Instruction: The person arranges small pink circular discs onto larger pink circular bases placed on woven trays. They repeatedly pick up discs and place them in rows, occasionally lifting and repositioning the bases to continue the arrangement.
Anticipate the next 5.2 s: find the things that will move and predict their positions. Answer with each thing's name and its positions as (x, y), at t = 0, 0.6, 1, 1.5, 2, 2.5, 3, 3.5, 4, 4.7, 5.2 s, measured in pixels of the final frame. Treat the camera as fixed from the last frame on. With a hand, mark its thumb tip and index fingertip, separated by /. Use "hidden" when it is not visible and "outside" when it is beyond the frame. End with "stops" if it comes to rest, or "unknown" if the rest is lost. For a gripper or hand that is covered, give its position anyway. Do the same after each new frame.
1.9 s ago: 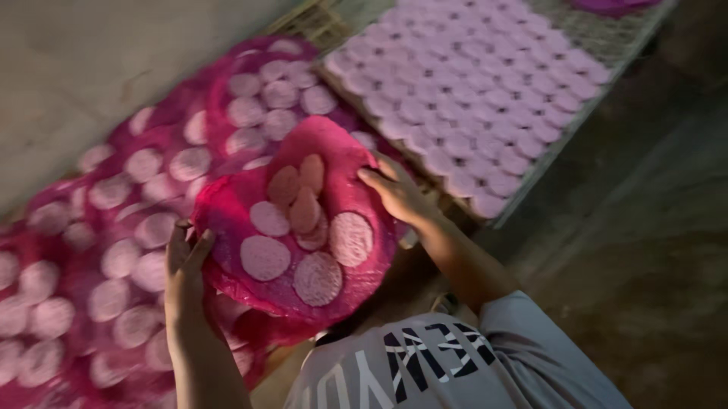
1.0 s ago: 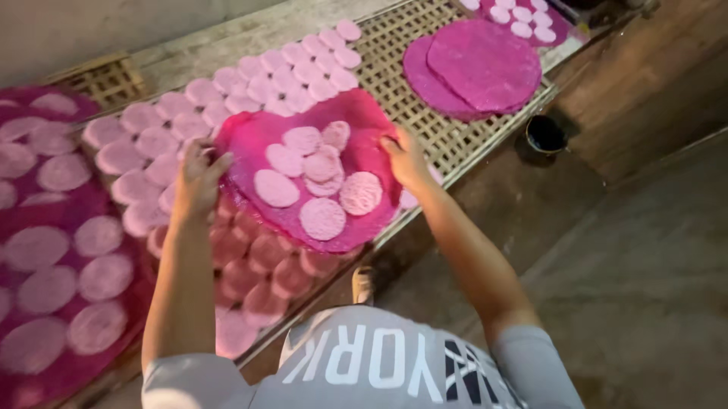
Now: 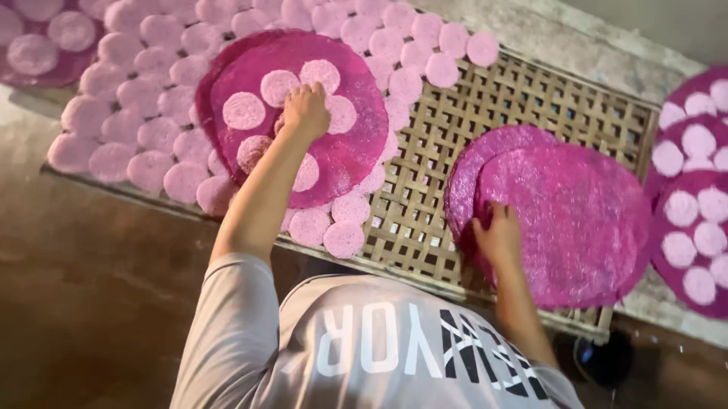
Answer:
small pink disc: (338, 114) (405, 137) (417, 104) (404, 112) stops
small pink disc: (320, 77) (320, 77) (309, 95) (408, 126) (401, 146) (388, 146) stops
small pink disc: (295, 136) (295, 136) (295, 136) (295, 136) (295, 136) (327, 152) (374, 193) (383, 220) (389, 221) (403, 207) (402, 190)
small pink disc: (279, 149) (279, 149) (279, 149) (279, 149) (279, 149) (324, 180) (364, 208) (365, 220) (365, 209) (331, 187) (331, 189)
left hand: (322, 112)/(318, 92) (368, 137)/(368, 119) (304, 97)/(294, 80) (402, 134)/(406, 115) (364, 131)/(371, 112) (324, 158)/(328, 149) (368, 207)/(372, 160) (371, 220)/(389, 189) (354, 202)/(360, 177) (322, 182)/(320, 161) (319, 184)/(316, 164)
right hand: (479, 218)/(493, 199) (415, 136)/(411, 132) (425, 117)/(434, 101) (418, 146)/(416, 131) (419, 152)/(429, 138) (356, 187)/(357, 172) (383, 194)/(388, 174) (386, 227)/(388, 215) (403, 222)/(413, 217) (408, 208)/(410, 199) (406, 188)/(411, 177)

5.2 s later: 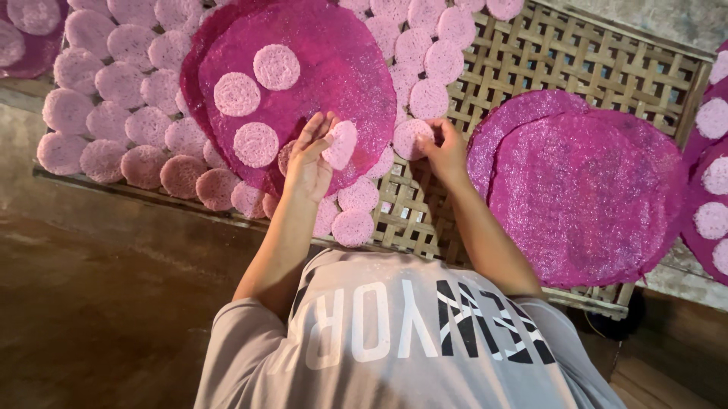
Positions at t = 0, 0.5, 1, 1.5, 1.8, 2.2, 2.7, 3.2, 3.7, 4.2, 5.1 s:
magenta round mat: (289, 97) (289, 97) (289, 97) (289, 97) (289, 97) (289, 97) (289, 97) (289, 97) (232, 77) (360, 80) (435, 117)
small pink disc: (413, 139) (395, 102) stops
small pink disc: (339, 144) (411, 167) (403, 173) (397, 153) (382, 136) stops
small pink disc: (290, 158) (290, 158) (307, 151) (307, 149) (375, 157) (371, 175) (299, 175) stops
small pink disc: (256, 144) (256, 144) (256, 144) (256, 144) (256, 144) (256, 144) (218, 113) (357, 205) stops
small pink disc: (276, 67) (276, 67) (276, 67) (276, 67) (276, 67) (276, 67) (276, 67) (276, 67) (276, 67) (336, 43) outside
small pink disc: (237, 94) (237, 94) (237, 94) (237, 94) (237, 94) (237, 94) (237, 94) (237, 94) (237, 94) (290, 65) (452, 45)
left hand: (328, 140)/(321, 117) (402, 169)/(410, 124) (300, 151)/(301, 124) (304, 147)/(302, 139) (371, 162)/(365, 145) (293, 127)/(289, 108) (250, 113)/(237, 110) (286, 146)/(282, 126) (322, 130)/(310, 103) (427, 112)/(433, 105) (397, 84)/(396, 75)
right hand: (420, 137)/(425, 124) (435, 145)/(414, 148) (406, 172)/(407, 158) (405, 143)/(411, 127) (401, 146)/(388, 145) (380, 173)/(378, 156) (353, 168)/(358, 150) (368, 205)/(369, 190) (357, 206)/(373, 191) (514, 130)/(524, 120) outside

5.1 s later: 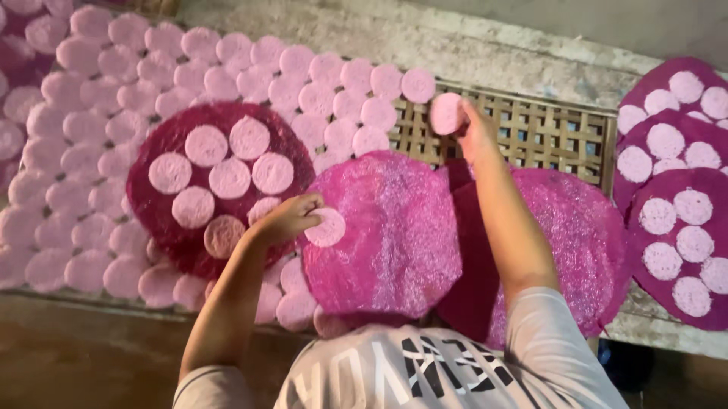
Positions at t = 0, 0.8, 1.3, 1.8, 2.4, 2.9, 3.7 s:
magenta round mat: (381, 235) (381, 235) (381, 235) (381, 235) (354, 212) (463, 216) (662, 152)
shiny magenta round mat: (552, 250) (552, 250) (552, 250) (552, 250) (552, 250) (552, 250) (625, 188)
purple-pink round mat: (377, 243) (377, 243) (377, 243) (377, 243) (377, 243) (377, 243) (460, 182)
small pink disc: (447, 114) (407, 58) stops
small pink disc: (325, 226) (397, 78) (467, 56) (459, 31) stops
left hand: (322, 220)/(322, 210) (398, 114)/(390, 102) (391, 142)/(385, 121) (342, 166)/(337, 152) (328, 163)/(322, 146) (440, 166)/(428, 133) (409, 138)/(397, 111)
right hand: (459, 108)/(455, 103) (431, 86)/(423, 93) (463, 78)/(467, 65) (437, 115)/(450, 115) (409, 154)/(405, 142) (556, 206)/(577, 201) (702, 96)/outside

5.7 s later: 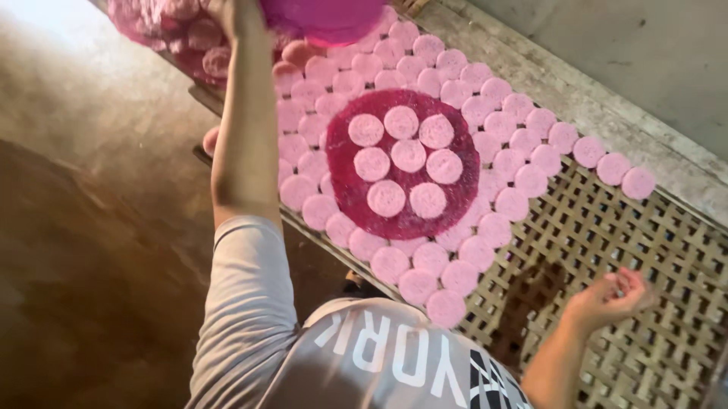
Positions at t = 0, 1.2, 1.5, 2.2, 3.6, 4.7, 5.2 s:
magenta round mat: (324, 14) (245, 20) stops
small pink disc: (444, 166) (603, 175) (584, 172) (546, 169) stops
small pink disc: (436, 132) (467, 118) (481, 121) (557, 195) (526, 194) stops
small pink disc: (428, 200) (428, 200) (428, 200) (428, 200) (582, 196) (520, 185) (520, 185)
small pink disc: (408, 155) (408, 155) (408, 155) (408, 155) (408, 155) (509, 218) (505, 203)
small pink disc: (386, 198) (386, 198) (386, 198) (386, 198) (386, 198) (372, 173) (424, 236)
left hand: outside (446, 116)/(443, 106) (463, 120)/(461, 112) (489, 183)/(501, 167) (526, 173)/(533, 162) (365, 171)/(370, 154) (415, 227)/(421, 214)
right hand: (615, 274)/(620, 272) (602, 174)/(605, 170) (586, 172)/(600, 169) (557, 194)/(556, 184) (554, 202)/(571, 196) (498, 229)/(511, 217) (449, 239)/(427, 234)

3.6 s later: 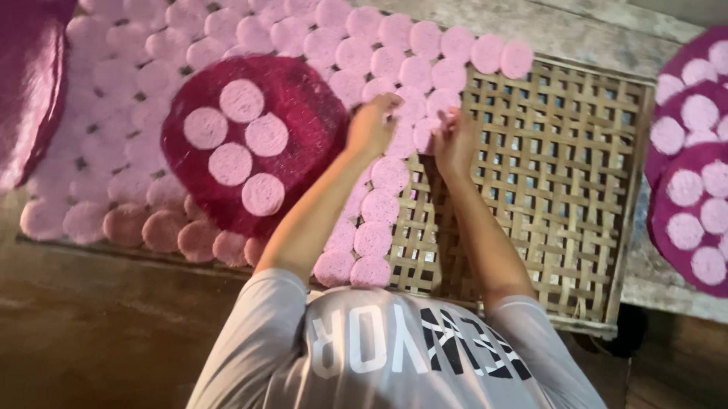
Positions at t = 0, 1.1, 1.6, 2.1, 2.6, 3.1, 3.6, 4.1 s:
small pink disc: (429, 135) (347, 172) (347, 172) (347, 172) (347, 172) (347, 172) hidden hidden
small pink disc: (266, 135) (386, 187) (343, 198) stops
small pink disc: (263, 194) (237, 209) (316, 250) (363, 229) (370, 215) stops
small pink disc: (230, 164) (230, 164) (230, 164) (190, 195) (356, 241) (374, 250) (376, 248) (379, 245)
small pink disc: (206, 127) (206, 127) (206, 127) (206, 127) (206, 127) (180, 159) (355, 243) (377, 284)
left hand: (389, 117)/(390, 103) (230, 206)/(225, 186) (292, 250)/(292, 233) (182, 198)/(164, 180) (309, 243)/(300, 216) (171, 169)/(150, 149) (325, 258)/(327, 224) (315, 231)/(309, 201)
right hand: (436, 127)/(447, 114) (395, 184)/(400, 168) (344, 230)/(325, 232) (364, 228)/(371, 213) (358, 245)/(355, 230) (373, 253)/(384, 235) (375, 250)/(362, 240) (381, 287)/(389, 272)

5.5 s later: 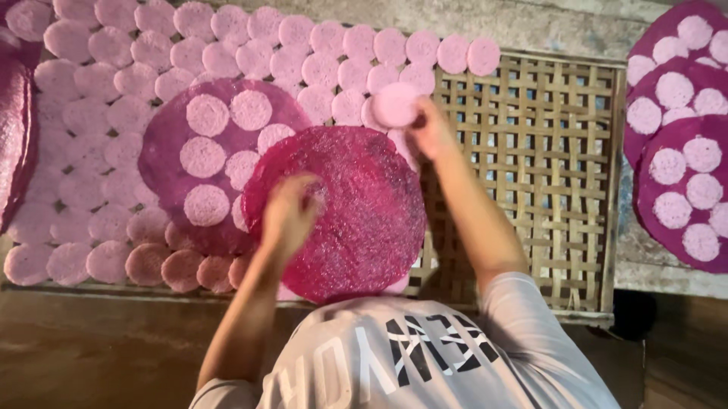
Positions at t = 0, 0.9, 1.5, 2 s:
dark red round mat: (336, 212) (213, 123) outside outside
small pink disc: (395, 105) (467, 83) stops
left hand: (316, 206)/(314, 188) (123, 135)/(104, 126) outside (281, 104)/(274, 77)
right hand: (417, 112)/(411, 101) (512, 73)/(497, 71) (400, 138)/(396, 126) (320, 126)/(324, 121)

